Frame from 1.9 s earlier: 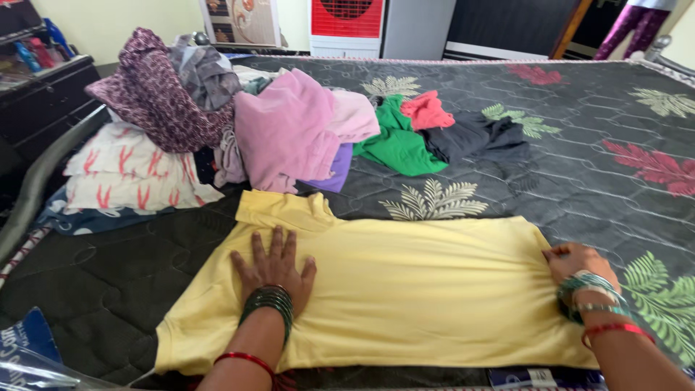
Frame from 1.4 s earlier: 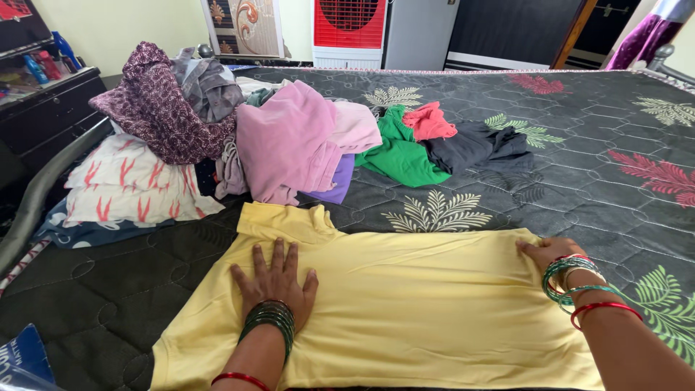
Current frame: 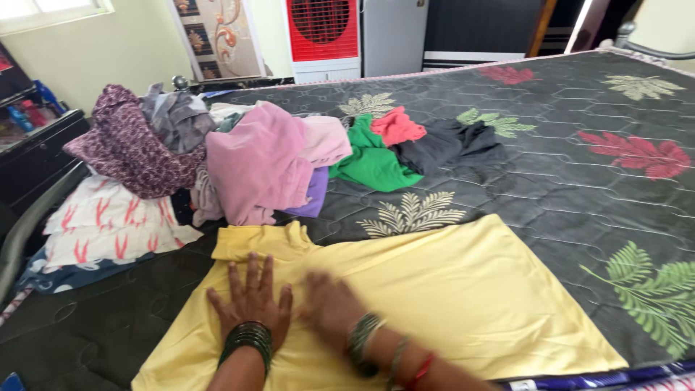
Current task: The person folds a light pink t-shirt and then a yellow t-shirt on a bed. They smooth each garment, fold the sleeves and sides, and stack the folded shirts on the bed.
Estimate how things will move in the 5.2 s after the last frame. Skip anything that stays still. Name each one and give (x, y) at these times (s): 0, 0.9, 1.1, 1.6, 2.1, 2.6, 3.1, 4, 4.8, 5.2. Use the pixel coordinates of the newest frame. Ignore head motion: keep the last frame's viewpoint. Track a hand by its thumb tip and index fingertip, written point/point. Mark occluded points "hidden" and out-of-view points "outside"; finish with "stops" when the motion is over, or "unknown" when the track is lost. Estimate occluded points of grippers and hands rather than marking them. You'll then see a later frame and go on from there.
left hand: (286, 289)/(265, 255) (286, 288)/(266, 260) (288, 287)/(268, 259) (288, 298)/(265, 265) (426, 352)/(409, 301) (205, 316)/(193, 288) (292, 269)/(275, 243) (227, 258)/(208, 240) (261, 276)/(235, 252) (345, 305)/(309, 270)
right hand: (309, 307)/(316, 274) (398, 265)/(403, 264) (484, 239)/(501, 220) (468, 308)/(491, 278) (423, 312)/(432, 276) (427, 290)/(451, 258) (425, 271)/(452, 243) (431, 267)/(450, 238) stops

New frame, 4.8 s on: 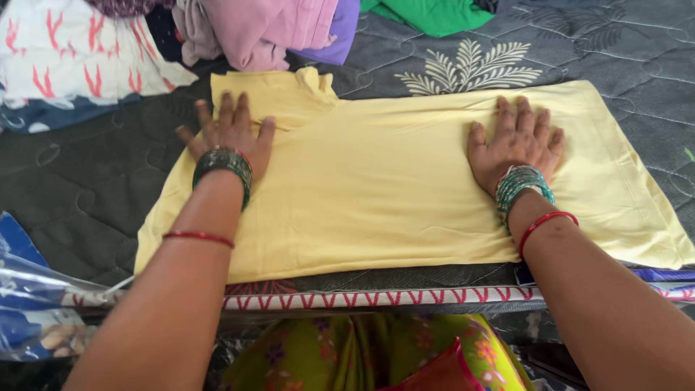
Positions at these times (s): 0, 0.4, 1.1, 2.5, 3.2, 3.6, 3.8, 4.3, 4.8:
left hand: (275, 119)/(243, 89) (369, 160)/(330, 119) (359, 153)/(334, 108) (368, 144)/(340, 100) (364, 140)/(338, 99) (367, 137)/(340, 95) (369, 137)/(343, 95) (279, 183)/(255, 140) (390, 187)/(373, 144)
right hand: (476, 128)/(506, 97) (473, 130)/(503, 101) (357, 140)/(383, 111) (433, 145)/(446, 113) (534, 113)/(565, 81) (558, 115)/(605, 106) (583, 129)/(624, 140) (634, 172)/(657, 180) (409, 188)/(414, 174)

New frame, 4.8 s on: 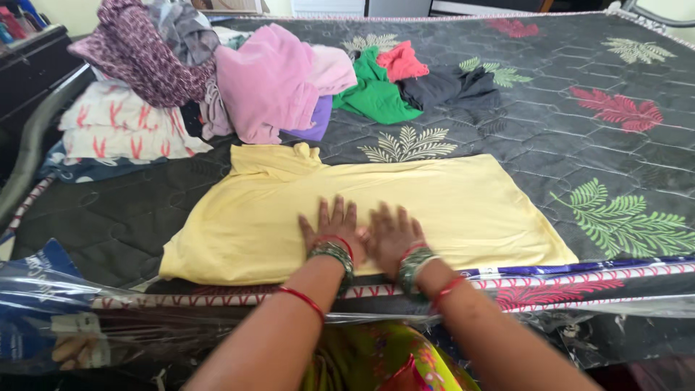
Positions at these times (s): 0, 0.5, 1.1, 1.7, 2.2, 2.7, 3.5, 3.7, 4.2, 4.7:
yellow t-shirt: (364, 217) (364, 217) (364, 217) (364, 217) (358, 220) (341, 219) (358, 218) (357, 216) (363, 223) (378, 223)
left hand: (359, 227)/(345, 196) (278, 202)/(259, 173) (280, 200)/(261, 172) (281, 165)/(243, 144) (267, 155)/(237, 125) (262, 150)/(234, 121) (284, 155)/(278, 145) (265, 168)/(267, 152) (268, 212)/(264, 205) (255, 175)/(242, 184)
right hand: (375, 230)/(378, 219) (514, 203)/(540, 183) (406, 174)/(428, 150) (464, 169)/(493, 155) (466, 164)/(489, 150) (392, 147)/(407, 117) (290, 157)/(293, 141) (291, 161)/(291, 148) (332, 199)/(327, 190) (326, 171)/(340, 177)

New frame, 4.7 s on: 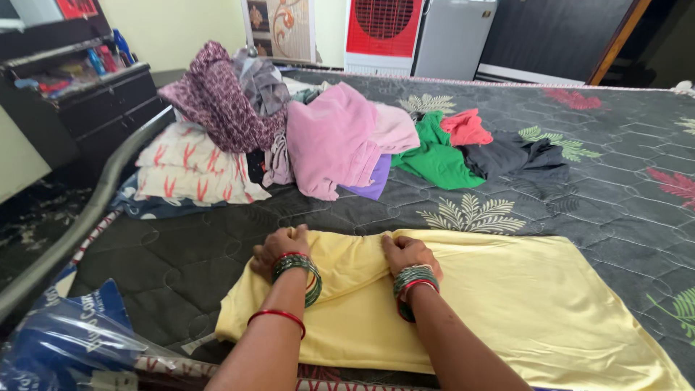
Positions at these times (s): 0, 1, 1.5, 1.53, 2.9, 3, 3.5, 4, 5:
left hand: (304, 228)/(289, 235) (298, 274)/(271, 233) (353, 268)/(346, 235) (345, 267)/(338, 234) (336, 266)/(305, 233) (332, 265)/(304, 231) (350, 263)/(332, 227) (375, 244)/(359, 220) (307, 258)/(307, 235)
right hand: (384, 235)/(394, 242) (372, 280)/(392, 276) (371, 280)/(366, 255) (373, 278)/(373, 251) (344, 269)/(351, 241) (314, 283)/(329, 255) (455, 281)/(470, 252) (454, 273)/(472, 246) (528, 257)/(535, 241)

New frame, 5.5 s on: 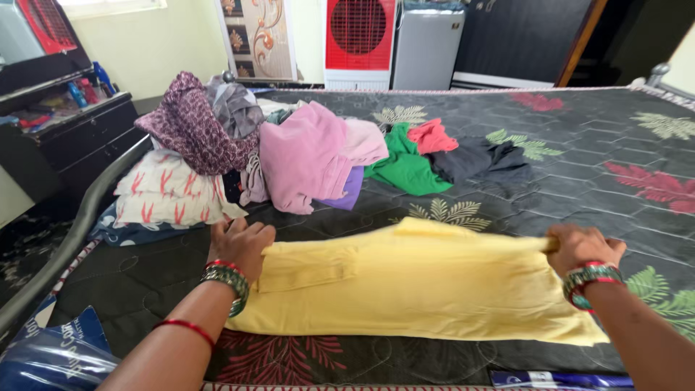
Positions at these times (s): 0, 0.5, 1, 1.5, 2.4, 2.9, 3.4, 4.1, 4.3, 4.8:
yellow t-shirt: (407, 282) (410, 292) (400, 283) (392, 281) (371, 274) (325, 274) (319, 269) (376, 273) (394, 286) (394, 286)
left hand: (258, 246)/(269, 239) (236, 291)/(252, 273) (260, 226)/(246, 219) (330, 250)/(318, 223) (332, 265)/(326, 250) (317, 259)/(319, 254) (252, 260)/(250, 258) (323, 278)/(303, 255) (321, 275)/(299, 236) (351, 248)/(327, 258)
right hand: (553, 250)/(548, 236) (588, 292)/(575, 288) (551, 245)/(548, 239) (440, 245)/(452, 222) (481, 245)/(493, 251) (389, 245)/(394, 241) (441, 254)/(434, 252) (458, 256)/(467, 241) (490, 271)/(504, 249) (411, 272)/(424, 248)

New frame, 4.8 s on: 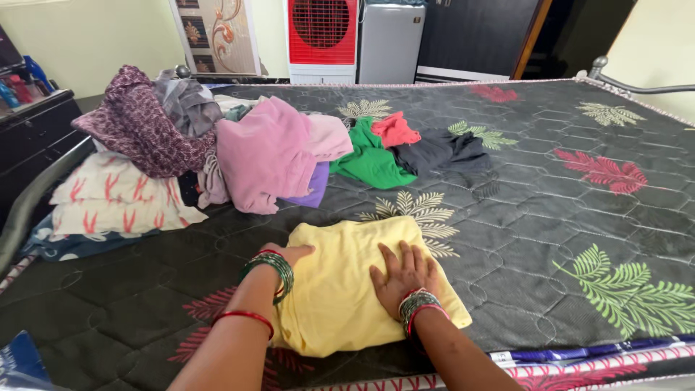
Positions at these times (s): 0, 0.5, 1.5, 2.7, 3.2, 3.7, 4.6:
left hand: (313, 250)/(290, 262) (243, 233)/(236, 219) (413, 261)/(397, 239) (360, 279)/(340, 251) (329, 287)/(309, 261) (317, 287)/(306, 263) (313, 289)/(288, 263)
right hand: (373, 271)/(386, 245) (368, 269)/(381, 245) (378, 302)/(384, 256) (378, 268)/(384, 245) (409, 276)/(431, 252) (325, 289)/(341, 268) (334, 269)/(347, 247)

